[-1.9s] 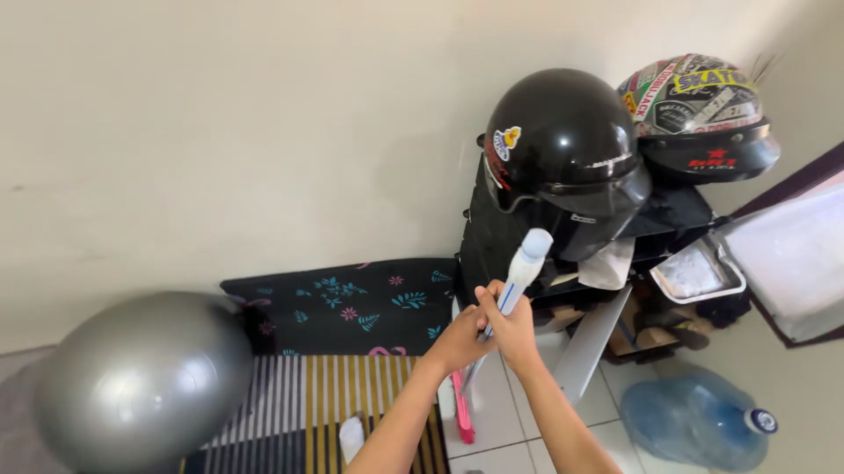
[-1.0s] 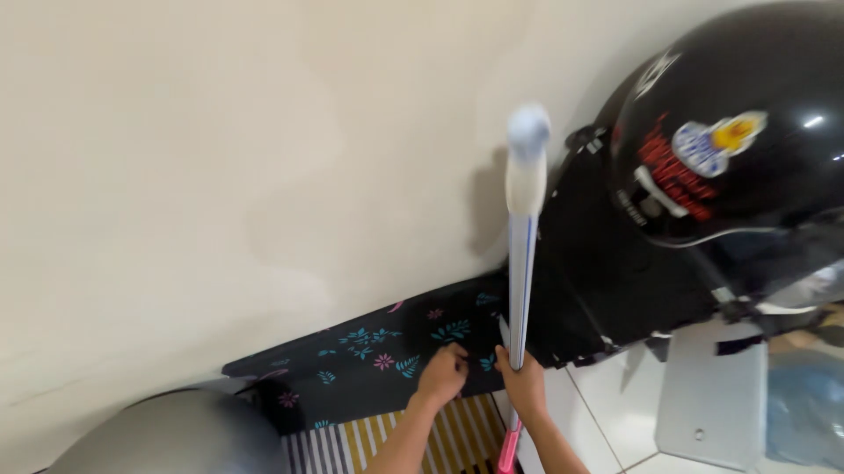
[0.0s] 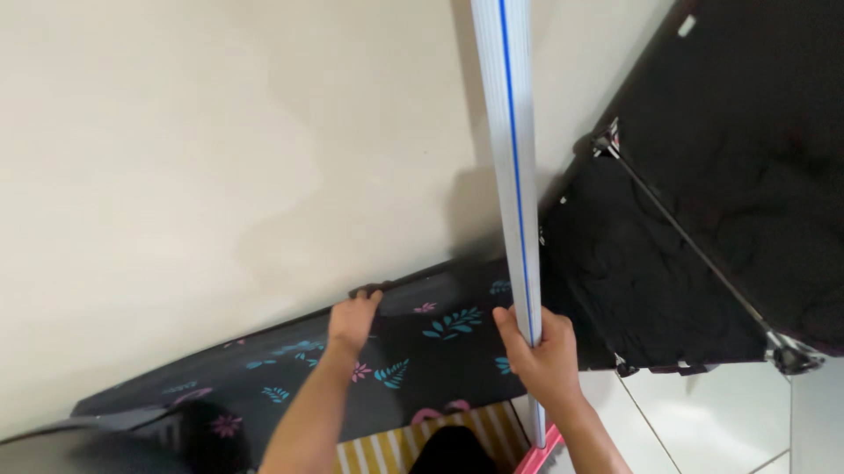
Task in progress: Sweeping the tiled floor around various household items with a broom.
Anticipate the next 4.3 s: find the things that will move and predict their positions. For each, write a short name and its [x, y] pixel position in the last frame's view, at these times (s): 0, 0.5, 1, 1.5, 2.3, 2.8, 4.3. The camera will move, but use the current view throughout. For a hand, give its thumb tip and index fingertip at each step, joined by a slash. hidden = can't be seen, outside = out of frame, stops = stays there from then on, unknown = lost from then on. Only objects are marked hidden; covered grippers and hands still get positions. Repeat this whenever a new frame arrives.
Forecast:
broom with pink head and white handle: [516, 198] [622, 213] [748, 201] outside outside outside outside
black floral folding mat: [350, 369] [296, 361] [320, 391] stops
left hand: [363, 308]/[375, 293] [278, 337]/[301, 322] [437, 420]/[425, 403] [673, 413]/[695, 421] [692, 392]/[695, 397] outside outside
right hand: [498, 311]/[506, 336] [553, 313]/[574, 351] [626, 291]/[627, 290] unknown

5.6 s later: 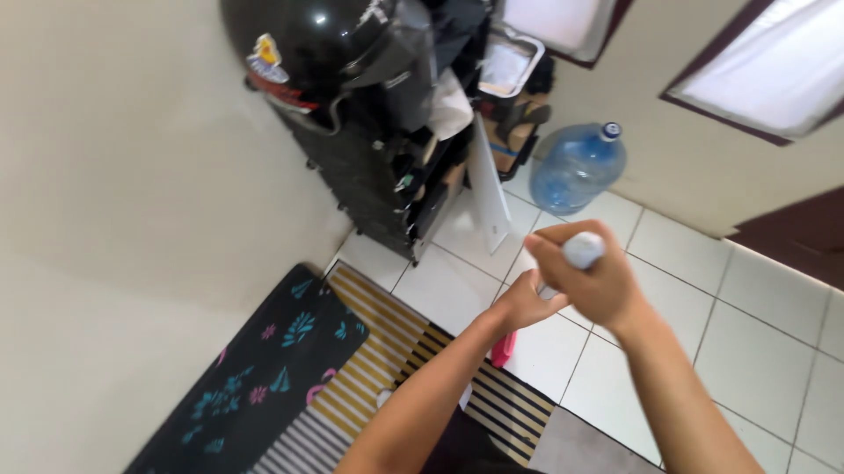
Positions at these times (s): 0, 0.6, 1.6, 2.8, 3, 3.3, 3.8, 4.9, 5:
broom with pink head and white handle: [546, 290] [612, 365] [710, 327] [666, 292] [714, 315] [755, 293] [725, 282] [806, 408] [830, 423]
left hand: [573, 296]/[573, 279] [617, 356]/[602, 361] [704, 305]/[666, 312] [646, 298]/[640, 295] [702, 320]/[688, 326] [725, 308]/[714, 299] [714, 284]/[686, 290] [770, 414]/[751, 411] [799, 434]/[783, 429]
right hand: [539, 241]/[553, 270] [730, 359]/[713, 411] outside [838, 240]/[793, 281] [841, 243]/[815, 286] outside outside/[843, 289] outside outside

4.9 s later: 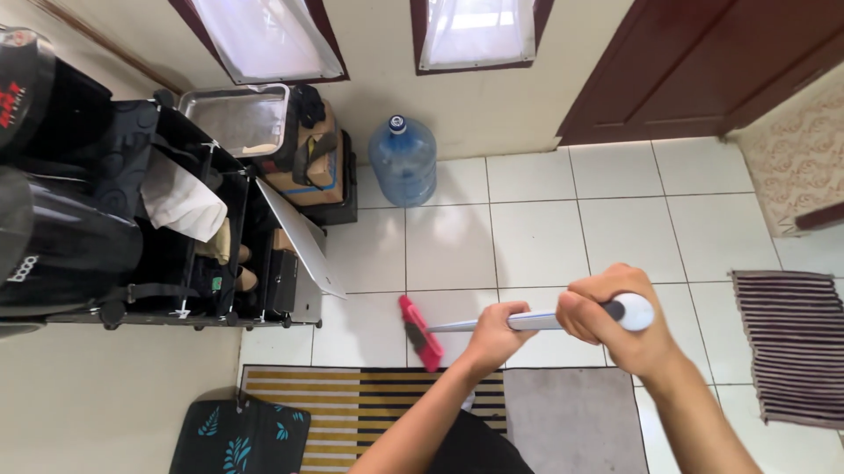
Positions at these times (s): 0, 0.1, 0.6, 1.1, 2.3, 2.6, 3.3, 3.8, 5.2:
broom with pink head and white handle: [521, 321] [538, 325] [576, 297] [623, 312] [595, 287] [678, 318] outside outside outside
left hand: [536, 325]/[524, 330] [557, 331]/[547, 333] [604, 302]/[608, 298] [630, 312]/[612, 322] [601, 309]/[578, 304] [655, 334]/[645, 332] outside outside outside
right hand: [573, 291]/[603, 329] [591, 302]/[625, 338] [584, 300]/[622, 312] [720, 238]/[695, 274] [593, 304]/[591, 304] [693, 331]/[690, 346] outside outside outside

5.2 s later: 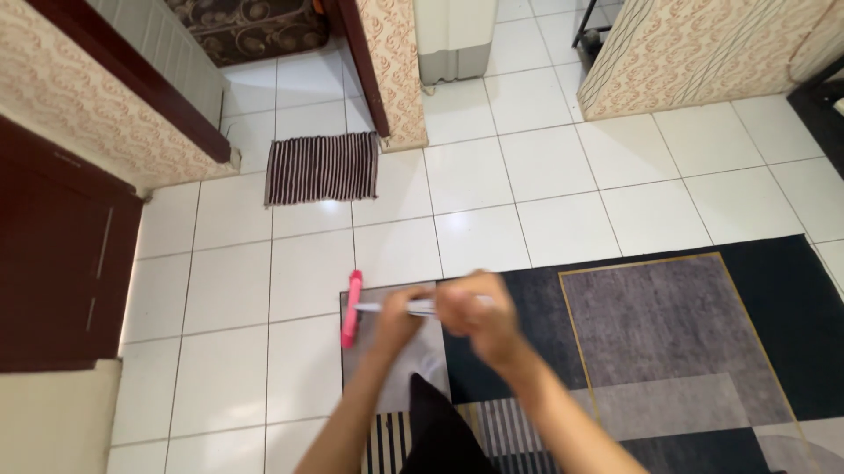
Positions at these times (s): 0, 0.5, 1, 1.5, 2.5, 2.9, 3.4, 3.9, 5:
broom with pink head and white handle: [415, 307] [594, 231] [543, 158] [564, 141] [699, 75] [732, 48] [740, 66] [634, 29] outside
left hand: [420, 306]/[425, 292] [611, 246]/[607, 234] [547, 184]/[549, 185] [547, 163]/[542, 165] [671, 105]/[666, 102] [707, 84]/[700, 81] [731, 98]/[733, 94] [616, 63]/[615, 57] [811, 1]/[795, 6]
right hand: [469, 292]/[475, 327] [577, 217]/[580, 221] [556, 109]/[558, 130] [671, 67]/[664, 107] [798, 2]/[786, 32] outside [756, 8]/[756, 23] outside outside

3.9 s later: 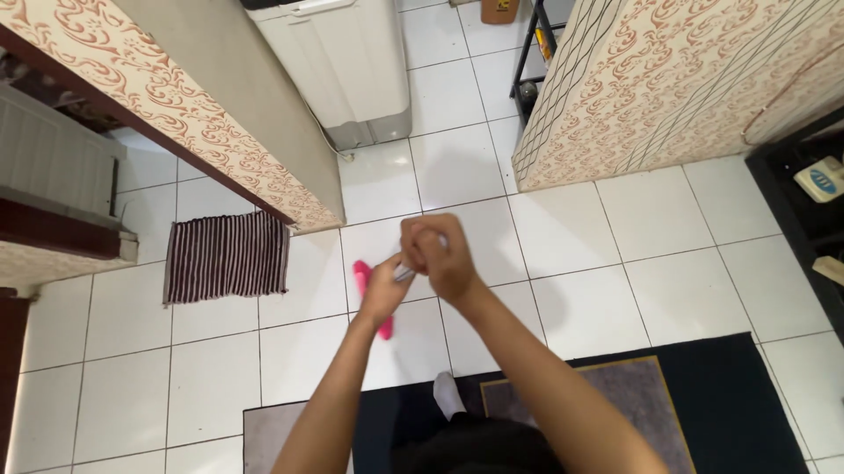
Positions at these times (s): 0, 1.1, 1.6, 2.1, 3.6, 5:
broom with pink head and white handle: [401, 273] [684, 161] [547, 169] [507, 166] [272, 195] [233, 262]
left hand: [417, 272]/[419, 259] [673, 187]/[658, 185] [540, 185]/[534, 173] [498, 181]/[495, 183] [304, 189]/[306, 190] [261, 259]/[263, 258]
right hand: [417, 227]/[426, 258] [735, 109]/[715, 130] [596, 114]/[605, 141] [573, 81]/[575, 117] [183, 150]/[223, 162] [206, 222]/[240, 234]

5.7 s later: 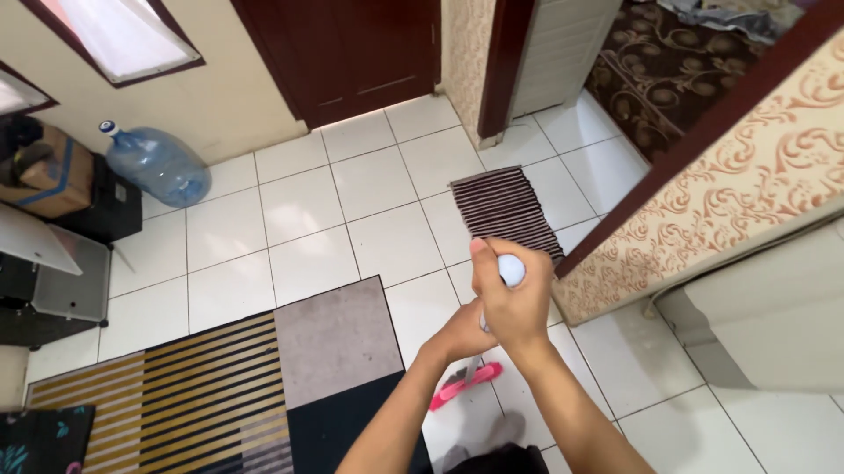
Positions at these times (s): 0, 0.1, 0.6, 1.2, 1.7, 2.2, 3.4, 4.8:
broom with pink head and white handle: [484, 324] [484, 296] [495, 196] [471, 137] [470, 121] [395, 96] [347, 12] outside
left hand: [510, 328]/[515, 293] [506, 308]/[506, 287] [502, 217]/[500, 212] [486, 152]/[479, 157] [492, 149]/[483, 153] [413, 115]/[409, 119] [366, 45]/[360, 52] outside
right hand: [474, 238]/[479, 273] [476, 221]/[483, 260] [528, 137]/[530, 142] [502, 104]/[504, 119] [485, 50]/[486, 52] [410, 68]/[414, 78] outside outside

